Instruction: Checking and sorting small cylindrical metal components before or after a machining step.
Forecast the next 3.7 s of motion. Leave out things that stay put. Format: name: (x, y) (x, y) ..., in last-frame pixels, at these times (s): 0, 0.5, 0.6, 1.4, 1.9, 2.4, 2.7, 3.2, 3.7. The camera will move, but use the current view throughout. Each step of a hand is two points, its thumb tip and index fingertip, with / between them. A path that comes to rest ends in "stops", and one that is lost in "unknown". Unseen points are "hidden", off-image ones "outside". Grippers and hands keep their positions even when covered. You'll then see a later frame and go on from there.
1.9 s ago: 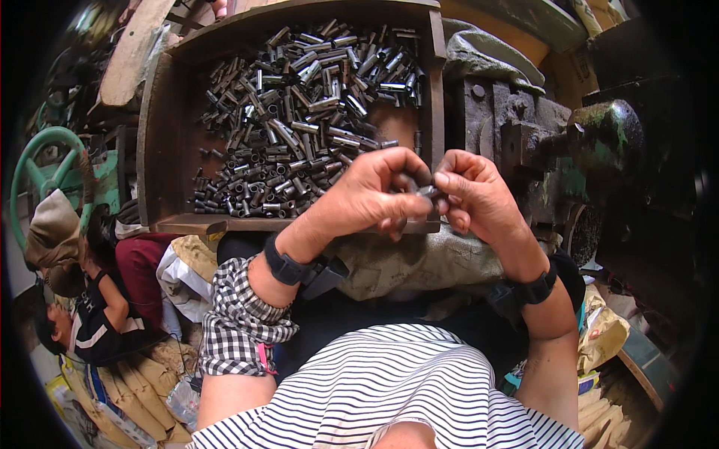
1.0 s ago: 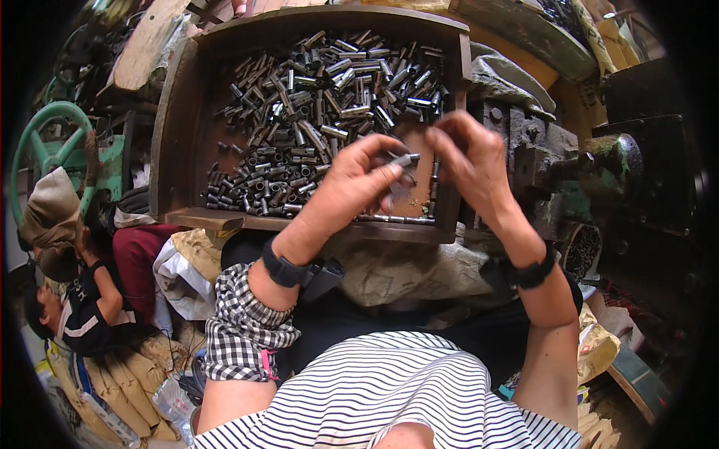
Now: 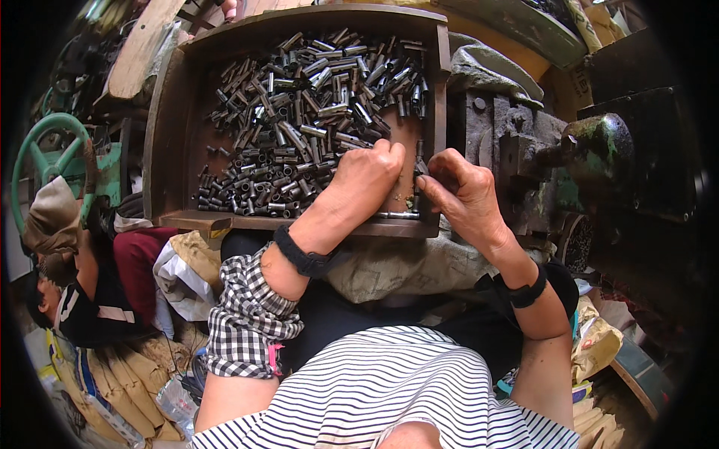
dark hollow metal sleeve: (382, 149) (395, 147) (395, 148) (392, 148) (395, 151) (392, 152) (387, 149) (386, 151) (392, 162)
left hand: (388, 165)/(391, 159) (401, 155)/(406, 152) (402, 155)/(406, 153) (404, 154)/(408, 152) (406, 156)/(410, 157) (406, 155)/(410, 157) (401, 151)/(405, 151) (400, 152)/(406, 157) (411, 170)/(414, 170)
right hand: (426, 178)/(436, 172) (436, 169)/(430, 173) (437, 168)/(431, 172) (444, 163)/(441, 165) (442, 164)/(442, 166) (441, 165)/(440, 166) (451, 159)/(448, 159) (438, 168)/(434, 167) (435, 169)/(435, 170)

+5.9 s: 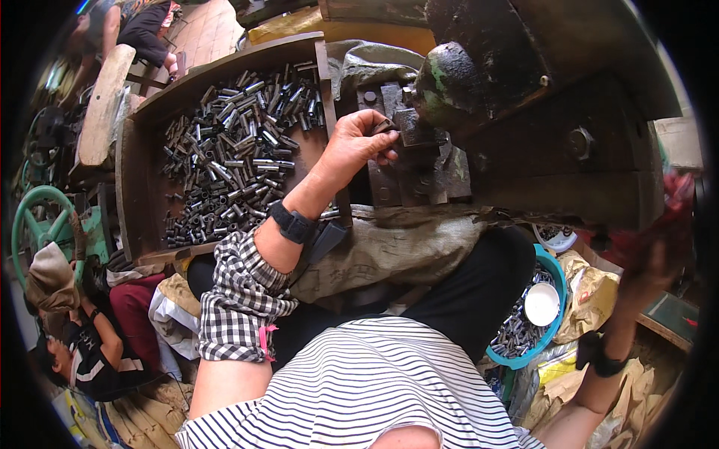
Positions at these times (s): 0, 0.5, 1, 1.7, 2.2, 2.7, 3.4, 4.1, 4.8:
press handwheel wrapped in red plaid cloth: (663, 230) hidden hidden (686, 264) (648, 246) (637, 218) (531, 222) stops
dark hollow metal sleeve: (383, 127) (378, 133) (402, 134) (415, 133) (391, 140) hidden hidden hidden hidden
left hand: (404, 131)/(400, 129) (378, 137)/(381, 128) (392, 129)/(397, 128) (411, 132)/(414, 129) (380, 136)/(381, 133) (305, 175)/(304, 164) (284, 183)/(277, 178) (309, 198)/(310, 190) (310, 198)/(303, 191)

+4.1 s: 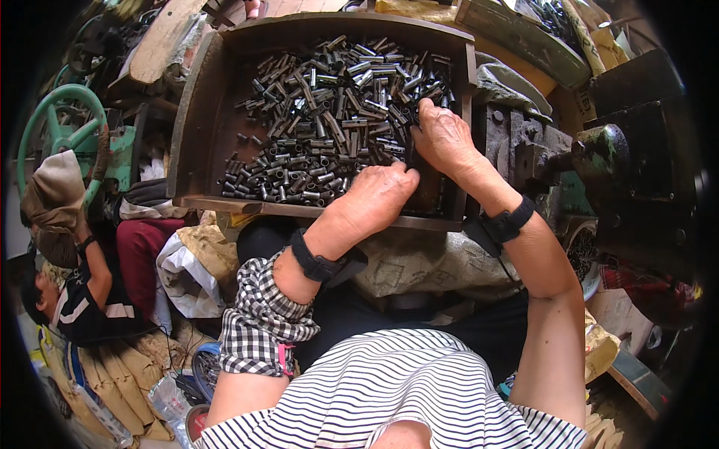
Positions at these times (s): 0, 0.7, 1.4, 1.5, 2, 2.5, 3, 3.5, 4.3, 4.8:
dark hollow metal sleeve: hidden hidden (440, 189) (442, 186) (446, 189) (441, 215) hidden hidden (417, 158) (416, 159)
left hand: (397, 192)/(402, 184) (398, 192)/(393, 181) (417, 170)/(428, 170) (419, 167)/(432, 169) (432, 178)/(440, 175) (447, 229)/(463, 197) (400, 178)/(407, 161) (404, 182)/(406, 172) (423, 168)/(429, 164) (427, 165)/(428, 164)
right hand: (425, 127)/(427, 120) (450, 187)/(458, 180) (451, 193)/(446, 189) (452, 190)/(448, 187) (460, 186)/(456, 187) (449, 210)/(445, 197) (438, 163)/(431, 154) (433, 163)/(429, 155) (461, 173)/(459, 171) (463, 177)/(462, 173)

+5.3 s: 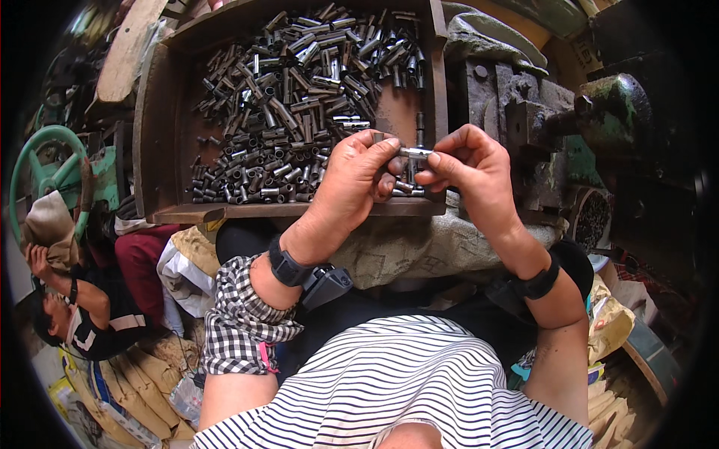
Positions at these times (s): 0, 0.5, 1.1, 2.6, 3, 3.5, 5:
dark hollow metal sleeve: (377, 138) (379, 135) (378, 141) (381, 145) (387, 144) (387, 149) (392, 143)
shiny slotted metal tube: (417, 154) (424, 146) (420, 150) (419, 160) (423, 159) (427, 162) (390, 207)
left hand: (394, 139)/(396, 142) (394, 137)/(400, 137) (396, 138)/(399, 142) (400, 141)/(403, 147) (403, 144)/(408, 149) (408, 151)/(412, 154) (408, 130)/(421, 151)
right hand: (434, 155)/(437, 152) (447, 142)/(447, 139) (443, 149)/(442, 146) (439, 159)/(436, 155) (441, 161)/(438, 168) (446, 161)/(446, 169) (409, 211)/(415, 219)

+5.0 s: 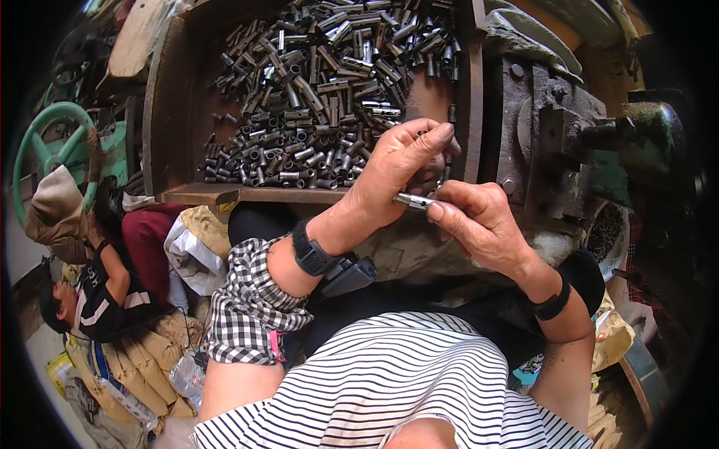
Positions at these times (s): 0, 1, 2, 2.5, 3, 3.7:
dark hollow metal sleeve: (422, 136) (428, 146) (427, 145) (435, 148) (430, 147) (504, 225)
shiny slotted metal tube: (415, 201) (432, 196) (487, 139) (536, 218) (558, 215) (519, 242)
left hand: (440, 124)/(451, 147) (447, 142)/(446, 148) (452, 152)/(448, 152) (453, 159)/(451, 156) (452, 157)/(448, 154) (515, 240)/(513, 230)
right hand: (434, 207)/(438, 216) (454, 182)/(454, 188) (500, 138)/(506, 146) (534, 222)/(545, 222) (555, 216)/(559, 221) (532, 240)/(515, 246)

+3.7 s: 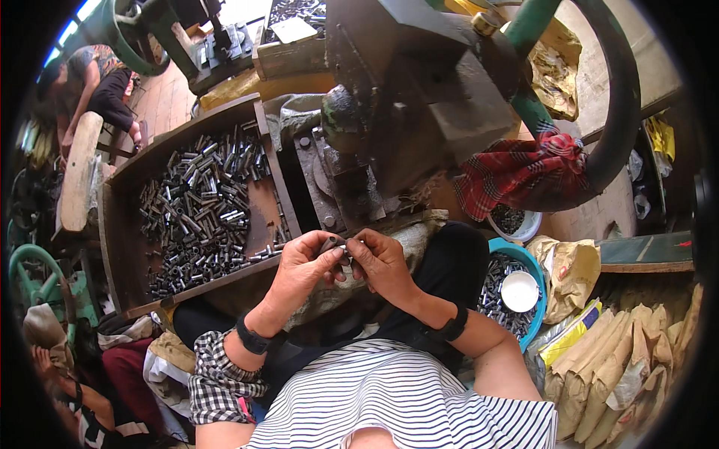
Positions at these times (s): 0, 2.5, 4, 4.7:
press handwheel wrapped in red plaid cloth: (528, 174) (609, 187) (507, 198) (507, 198)
dark hollow metal sleeve: (328, 245) (309, 178) hidden hidden
left hand: (338, 249)/(342, 245) (327, 176)/(326, 166) (278, 245)/(268, 235) (276, 236)/(268, 229)
right hand: (352, 243)/(349, 254) (654, 218)/(661, 199) (357, 271)/(343, 256) (300, 226)/(293, 224)

